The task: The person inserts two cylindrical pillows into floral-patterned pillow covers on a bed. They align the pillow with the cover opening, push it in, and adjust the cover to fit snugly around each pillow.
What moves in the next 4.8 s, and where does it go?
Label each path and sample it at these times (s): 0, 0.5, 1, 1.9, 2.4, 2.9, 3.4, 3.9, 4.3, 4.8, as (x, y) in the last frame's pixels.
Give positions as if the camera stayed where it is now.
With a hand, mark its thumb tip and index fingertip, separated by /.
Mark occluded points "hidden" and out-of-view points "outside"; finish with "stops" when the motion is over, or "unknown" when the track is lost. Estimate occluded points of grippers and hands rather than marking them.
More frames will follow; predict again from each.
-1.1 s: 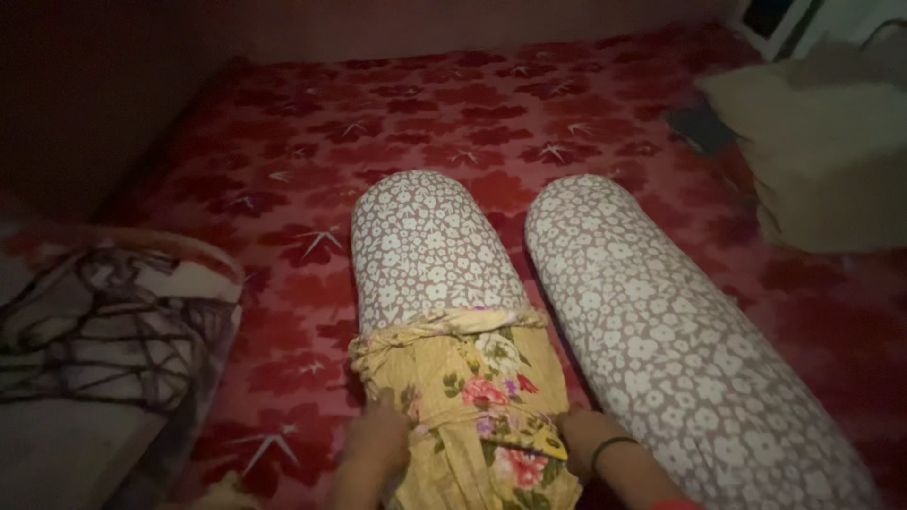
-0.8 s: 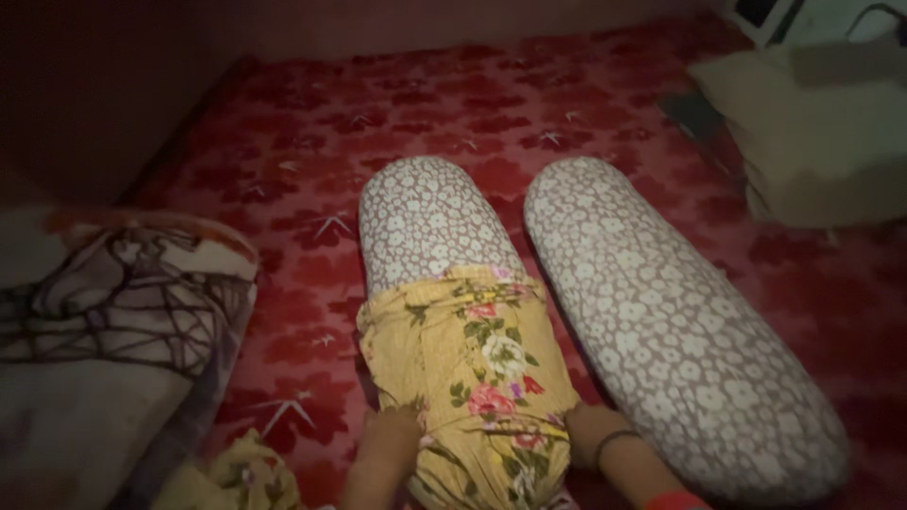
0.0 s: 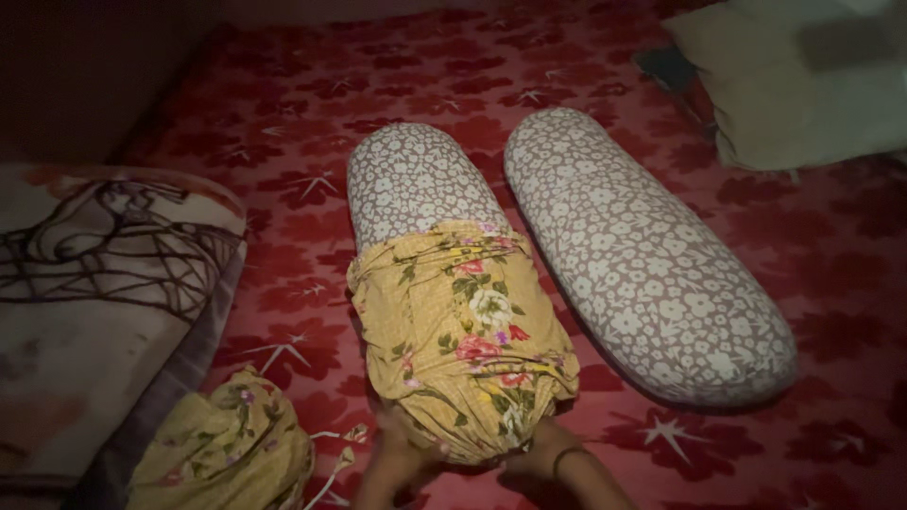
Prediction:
yellow floral pillow cover: (461, 344) (467, 350) (471, 352) (473, 246) (469, 106) outside outside hidden hidden hidden
grey and white floral bolster pillow: (439, 262) (442, 267) (447, 268) (419, 142) hidden hidden hidden hidden hidden hidden
left hand: (448, 444)/(413, 398) (444, 449)/(436, 430) (429, 459)/(425, 455) (427, 256)/(434, 269) outside/(366, 12) outside unknown
right hand: (508, 467)/(509, 442) (530, 443)/(568, 389) (537, 434)/(551, 433) (569, 288)/(567, 303) (596, 83)/(599, 98) outside unknown

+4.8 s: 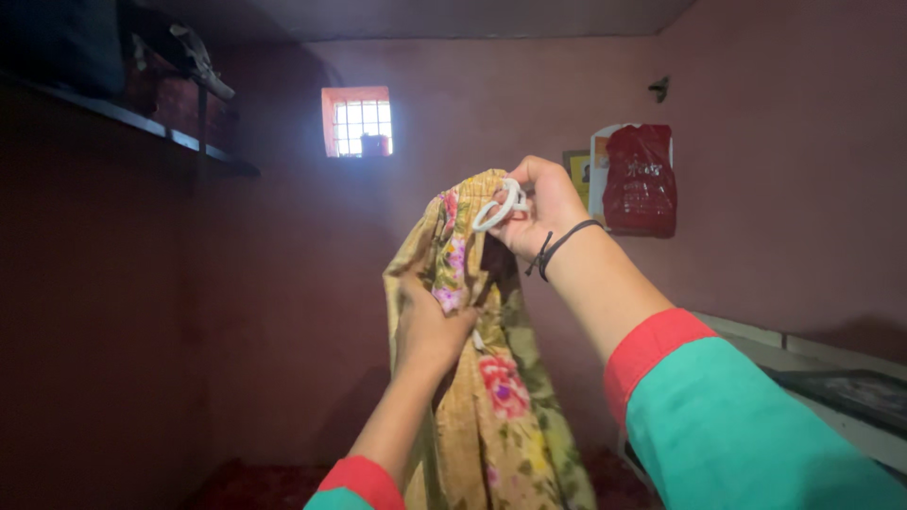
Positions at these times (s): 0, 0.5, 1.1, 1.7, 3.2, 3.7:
yellow floral pillow cover: (479, 361) (453, 384) (450, 410) (469, 419) outside outside
left hand: (474, 307)/(427, 280) (414, 273)/(439, 271) (334, 250)/(344, 271) (341, 360)/(331, 451) outside outside
right hand: (511, 175)/(511, 177) (461, 317)/(491, 304) (475, 393)/(470, 397) (490, 330)/(476, 333) outside outside

